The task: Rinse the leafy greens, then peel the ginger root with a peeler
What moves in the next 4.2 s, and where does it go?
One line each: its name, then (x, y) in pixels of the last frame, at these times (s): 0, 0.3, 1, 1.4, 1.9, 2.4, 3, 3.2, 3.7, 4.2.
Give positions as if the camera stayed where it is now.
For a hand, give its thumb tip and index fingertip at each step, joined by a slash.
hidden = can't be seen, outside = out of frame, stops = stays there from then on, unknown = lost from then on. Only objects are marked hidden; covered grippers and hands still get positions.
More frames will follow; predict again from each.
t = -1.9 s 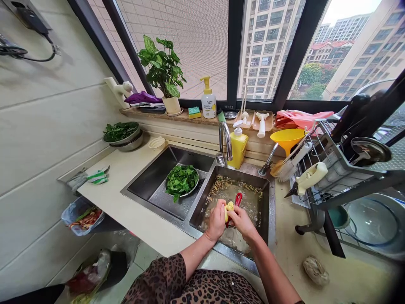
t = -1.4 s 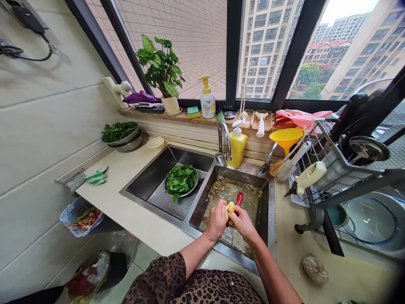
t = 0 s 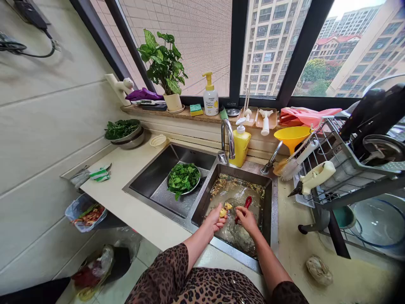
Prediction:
ginger root: (225, 210) (229, 207) (232, 208) (235, 208) (235, 208) (227, 208) (237, 209) (235, 210) (227, 210) (234, 211)
red peeler: (246, 205) (236, 210) (239, 209) (242, 208) (243, 206) (240, 208) (242, 207) (242, 205) (244, 208) (244, 204)
left hand: (223, 202)/(227, 211) (226, 201)/(229, 206) (229, 204)/(231, 207) (230, 206)/(233, 208) (232, 206)/(233, 207) (225, 201)/(226, 204) (234, 209)/(236, 210) (232, 206)/(234, 209) (229, 205)/(228, 208) (231, 205)/(234, 212)

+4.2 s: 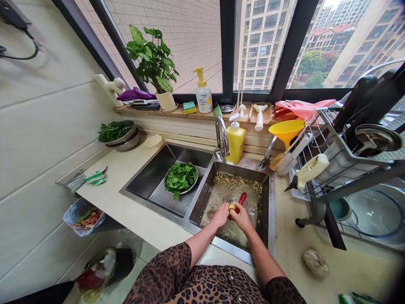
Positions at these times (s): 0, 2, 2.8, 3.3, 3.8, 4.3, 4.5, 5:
ginger root: (232, 208) (224, 213) (230, 207) (224, 211) (227, 212) (227, 212) (227, 213) (224, 219)
red peeler: (242, 200) (260, 198) (241, 198) (239, 201) (236, 200) (234, 201) (230, 203) (227, 206)
left hand: (229, 202)/(232, 209) (226, 208)/(227, 213) (229, 207)/(230, 208) (225, 204)/(225, 210) (229, 203)/(229, 212) (226, 207)/(225, 215) (227, 213)/(226, 221) (225, 217)/(224, 224)
right hand: (231, 210)/(229, 206) (241, 201)/(240, 201) (231, 205)/(231, 209) (229, 207)/(229, 213) (232, 203)/(232, 213) (234, 204)/(231, 212) (230, 208)/(230, 218) (229, 211)/(228, 221)

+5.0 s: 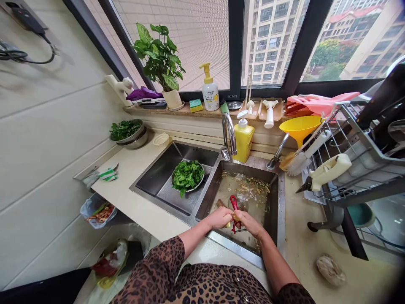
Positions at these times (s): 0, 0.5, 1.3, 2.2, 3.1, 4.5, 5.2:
ginger root: (231, 219) (231, 219) (233, 215) hidden (238, 207) (237, 211) (238, 214)
red peeler: (234, 206) (233, 206) (235, 203) (248, 209) (244, 202) stops
left hand: (231, 217)/(230, 224) (232, 218)/(230, 223) (234, 216)/(230, 221) (238, 214)/(232, 210) (238, 205)/(240, 200) (236, 210)/(235, 206) (238, 210)/(235, 207)
right hand: (235, 211)/(235, 221) (235, 212)/(234, 223) (236, 211)/(235, 221) (237, 217)/(241, 222) (235, 212)/(235, 212) (238, 218)/(242, 215) (240, 218)/(243, 215)

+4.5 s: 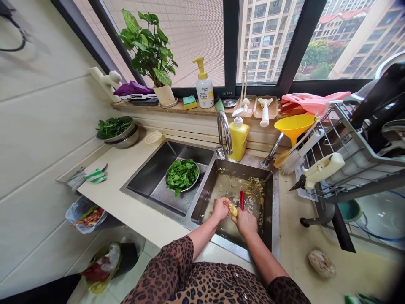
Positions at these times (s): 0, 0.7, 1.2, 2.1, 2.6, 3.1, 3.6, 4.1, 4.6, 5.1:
ginger root: (232, 209) (234, 213) (234, 213) (234, 212) (233, 210) (233, 211) (225, 201) (230, 207) (233, 212) (231, 200)
red peeler: (242, 201) (240, 200) (241, 200) (242, 201) (241, 203) (237, 229) (240, 207) (237, 204) (242, 200) (240, 200)
left hand: (231, 209)/(230, 205) (233, 209)/(230, 206) (233, 208)/(231, 206) (234, 208)/(231, 205) (231, 207)/(230, 205) (234, 220)/(237, 209) (230, 209)/(230, 198) (234, 213)/(234, 208) (234, 212)/(235, 209) (233, 205)/(234, 196)
right hand: (234, 216)/(238, 214) (235, 216)/(238, 213) (236, 215)/(238, 213) (236, 216)/(239, 214) (235, 216)/(237, 216) (230, 218)/(233, 223) (238, 204)/(235, 202) (233, 210)/(236, 212) (233, 212)/(236, 213) (233, 205)/(231, 200)

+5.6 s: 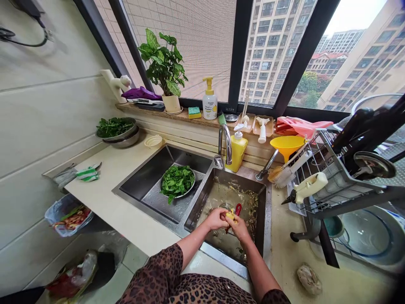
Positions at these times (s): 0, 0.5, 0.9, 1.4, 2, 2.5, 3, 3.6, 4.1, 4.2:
ginger root: (229, 216) (226, 224) (226, 225) stops
left hand: (228, 225)/(231, 216) (227, 220)/(228, 219) (228, 222)/(228, 223) stops
right hand: (226, 218)/(225, 217) (222, 225)/(225, 226) (225, 226)/(226, 226) (225, 229)/(227, 226) stops

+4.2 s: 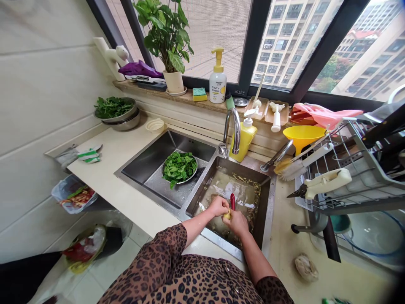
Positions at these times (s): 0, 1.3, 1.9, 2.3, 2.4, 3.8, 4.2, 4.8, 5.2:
ginger root: (227, 215) (228, 211) (228, 212) (229, 216) (230, 218) hidden (239, 210) (232, 203) (228, 206)
red peeler: (232, 202) (235, 202) (234, 200) (236, 206) (237, 209) hidden (233, 206) (244, 207) (240, 203)
left hand: (227, 211)/(229, 211) (228, 212)/(230, 210) (226, 210)/(229, 209) (223, 217)/(224, 212) (228, 211)/(228, 209) (222, 205)/(223, 201) (223, 198)/(224, 197) (236, 210)/(234, 202) (230, 208)/(233, 206)

